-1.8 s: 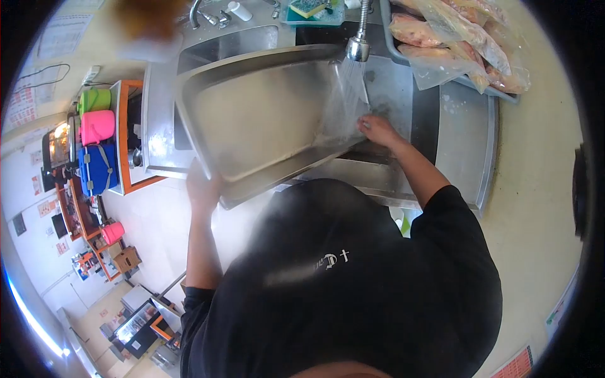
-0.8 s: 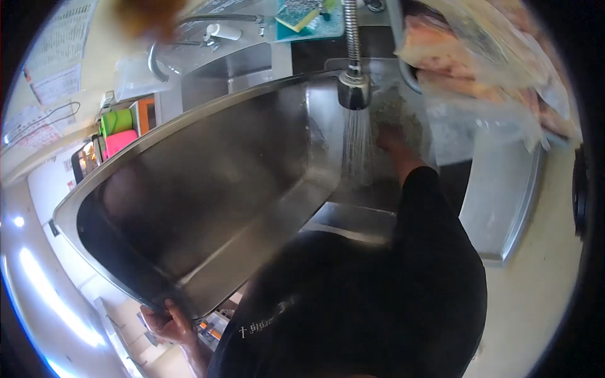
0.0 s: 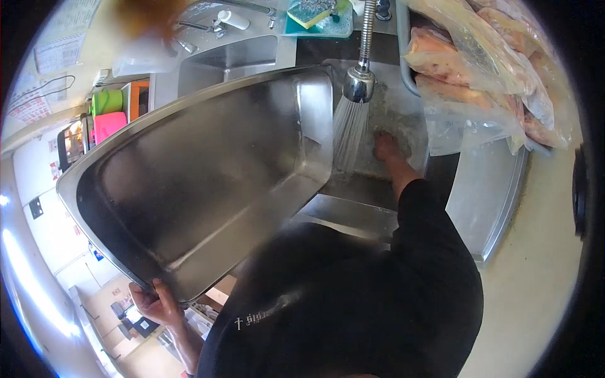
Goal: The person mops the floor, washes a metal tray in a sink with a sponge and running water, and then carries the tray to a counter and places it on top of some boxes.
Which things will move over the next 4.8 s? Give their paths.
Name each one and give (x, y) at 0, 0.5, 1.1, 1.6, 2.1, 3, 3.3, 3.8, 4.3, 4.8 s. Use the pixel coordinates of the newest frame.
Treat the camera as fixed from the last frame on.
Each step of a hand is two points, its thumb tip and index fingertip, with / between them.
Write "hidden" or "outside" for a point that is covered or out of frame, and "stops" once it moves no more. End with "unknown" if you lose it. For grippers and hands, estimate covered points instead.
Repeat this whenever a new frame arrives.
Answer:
large stainless steel tray: (203, 175) (214, 162) (214, 170) (209, 185) (225, 199) (237, 199) (236, 198) (244, 190) (224, 201) (267, 182)
flexible chrome spray faucet: (359, 84) (359, 84) (359, 84) (359, 84) (360, 80) (348, 59) (348, 59) (348, 59) (349, 58) (264, 36)
round metal drain strainer: hidden hidden (366, 155) (360, 166) hidden hidden hidden hidden hidden hidden
left hand: (152, 277)/(148, 283) (152, 263)/(147, 267) (156, 262)/(152, 266) (160, 262)/(156, 261) (169, 249)/(166, 236) (180, 249)/(178, 229) (182, 248)/(180, 229) (183, 252)/(180, 235) (179, 256)/(176, 240) (196, 216)/(198, 199)
right hand: (380, 148)/(378, 135) (374, 138)/(374, 132) (366, 167)/(367, 163) (343, 144)/(343, 139) (366, 98)/(362, 79) (327, 124)/(323, 112) (328, 122)/(326, 112) (367, 137)/(359, 121) (344, 95)/(353, 79) (255, 50)/(263, 24)

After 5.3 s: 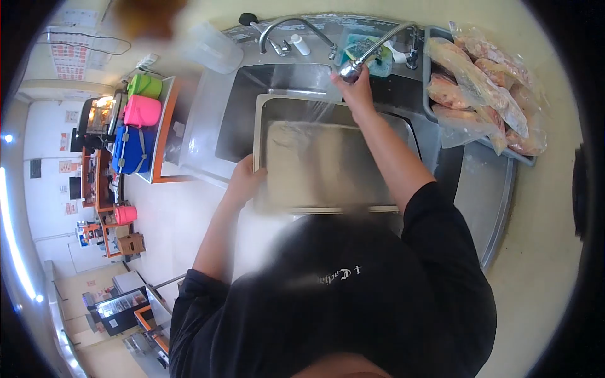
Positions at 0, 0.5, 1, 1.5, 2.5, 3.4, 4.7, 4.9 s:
large stainless steel tray: (333, 158) (347, 158) (363, 160) (363, 159) (365, 157) (317, 149) (204, 115) (182, 121)
flexible chrome spray faucet: (351, 72) (356, 74) (356, 74) (356, 74) (356, 74) (356, 74) (377, 69) (399, 87)
left hand: (264, 171)/(266, 159) (279, 170)/(280, 159) (305, 169)/(302, 163) (304, 170)/(304, 161) (305, 173)/(306, 163) (256, 179)/(258, 167) (154, 210)/(157, 226) (138, 226)/(140, 230)
right hand: (329, 79)/(350, 67) (287, 110)/(293, 93) (306, 106)/(314, 93) (309, 103)/(318, 92) (316, 123)/(302, 103) (331, 115)/(335, 103) (368, 72)/(377, 60) (393, 88)/(400, 76)

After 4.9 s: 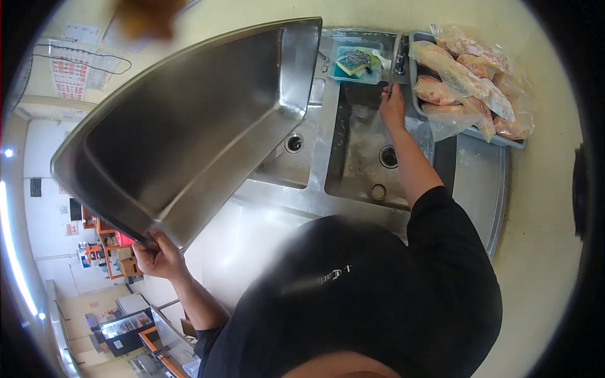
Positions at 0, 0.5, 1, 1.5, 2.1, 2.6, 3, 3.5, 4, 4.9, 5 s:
large stainless steel tray: (194, 128) (199, 154) (258, 174) (287, 173) (280, 169) (276, 171) (288, 168) (309, 170) (280, 140) (290, 183) (291, 182)
left hand: (151, 228)/(152, 232) (156, 247)/(151, 242) (199, 218)/(198, 210) (234, 200)/(235, 192) (233, 197)/(234, 191) (231, 196)/(232, 191) (232, 195)/(232, 185) (231, 193)/(231, 181) (195, 200)/(192, 191) (197, 201)/(200, 195) (208, 190)/(212, 185)
right hand: (383, 93)/(389, 81) (356, 109)/(365, 87) (354, 142)/(359, 135) (363, 159)/(381, 128) (370, 160)/(367, 144) (370, 163)/(363, 157) (363, 168)/(361, 157) (373, 179)/(382, 170) (350, 169)/(369, 159) (363, 151)/(355, 142) (371, 150)/(362, 142)

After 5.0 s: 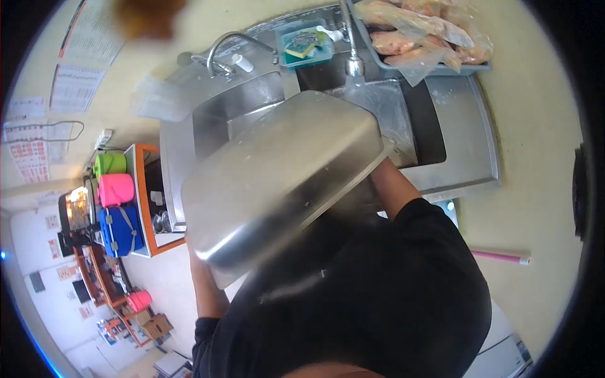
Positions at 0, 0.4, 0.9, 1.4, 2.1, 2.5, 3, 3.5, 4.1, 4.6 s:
large stainless steel tray: (284, 180) (294, 156) (307, 147) (288, 130) (292, 135) (298, 135) (304, 136) (298, 135) (304, 129) (301, 131)
yellow-green sponge with steel scourer: (302, 44) (302, 44) (302, 44) (298, 50) (300, 52) (323, 103) (351, 99) hidden hidden (364, 122)
left hand: (200, 221)/(203, 214) (212, 190)/(214, 183) (229, 165)/(229, 161) (232, 143)/(235, 141) (236, 146)/(237, 144) (240, 145)/(243, 143) (239, 148)/(244, 149) (234, 145)/(240, 147) (242, 145)/(246, 148) (239, 151)/(244, 154)
right hand: (351, 119)/(338, 116) (386, 128)/(377, 127) (397, 120)/(391, 121) (284, 54)/(285, 35) (286, 54)/(286, 45) (312, 97)/(306, 82) (329, 93)/(329, 81) (336, 80)/(337, 69) (338, 123)/(342, 109) (342, 128)/(345, 113)

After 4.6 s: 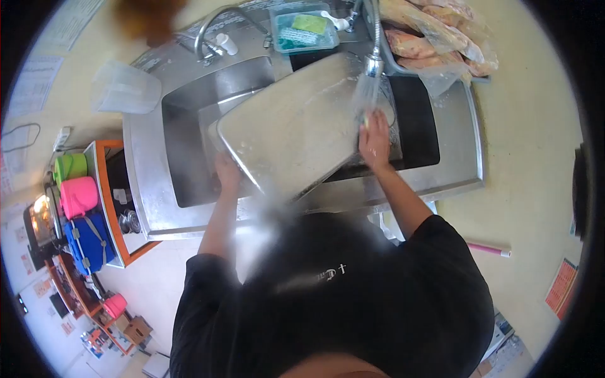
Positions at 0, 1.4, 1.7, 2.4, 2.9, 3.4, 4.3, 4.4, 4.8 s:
large stainless steel tray: (298, 128) (295, 139) (306, 132) (306, 130) (305, 135) (306, 125) (294, 148) (298, 147) (314, 137)
flexible chrome spray faucet: (373, 66) (373, 66) (373, 66) (373, 66) (373, 66) (373, 66) (373, 66) (373, 66) (356, 60)
yellow-green sponge with steel scourer: (365, 121) (395, 124) (357, 162) (327, 163) (240, 103) (291, 182) (318, 42) (311, 40) (311, 40)
left hand: (226, 151)/(230, 154) (222, 171)/(225, 166) (234, 163)/(240, 164) (237, 149)/(236, 148) (231, 141)/(237, 138) (224, 145)/(233, 141) (222, 170)/(234, 170) (221, 168)/(232, 169) (231, 136)/(235, 140)
right hand: (351, 130)/(355, 114) (391, 124)/(388, 122) (354, 159)/(357, 157) (326, 175)/(327, 153) (245, 112)/(234, 100) (305, 191)/(293, 176) (334, 74)/(348, 58) (360, 92)/(367, 79) (356, 50)/(355, 40)

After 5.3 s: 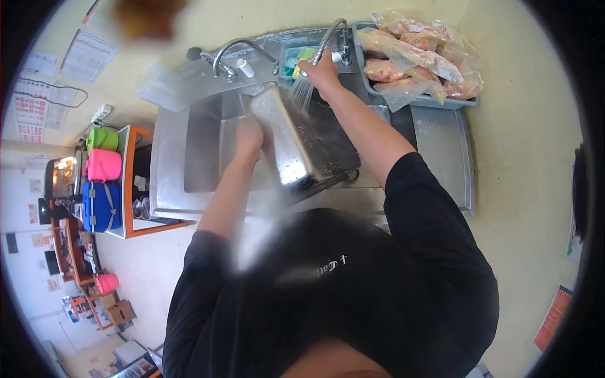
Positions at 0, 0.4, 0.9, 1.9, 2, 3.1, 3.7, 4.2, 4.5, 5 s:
large stainless steel tray: (302, 140) (309, 135) (306, 128) (279, 158) (279, 159) (298, 162) (369, 167) (374, 168) (377, 168) (379, 172)
flexible chrome spray faucet: (308, 72) (296, 61) (314, 60) (312, 81) (316, 81) (322, 83) stops
left hand: (252, 114)/(256, 119) (274, 100)/(277, 106) (266, 100)/(273, 103) (203, 162)/(215, 160) (202, 166)/(214, 164) (219, 156)/(230, 154) (305, 111)/(313, 122) (307, 112)/(304, 114) (314, 115)/(312, 116) (327, 129)/(318, 123)
right hand: (299, 63)/(314, 56) (288, 54)/(309, 46) (304, 61)/(319, 51) (303, 84)/(315, 72) (304, 85)/(315, 73) (368, 149)/(363, 155) (432, 220)/(429, 212) (422, 230)/(416, 223) (413, 234)/(409, 230) (416, 235)/(409, 230)

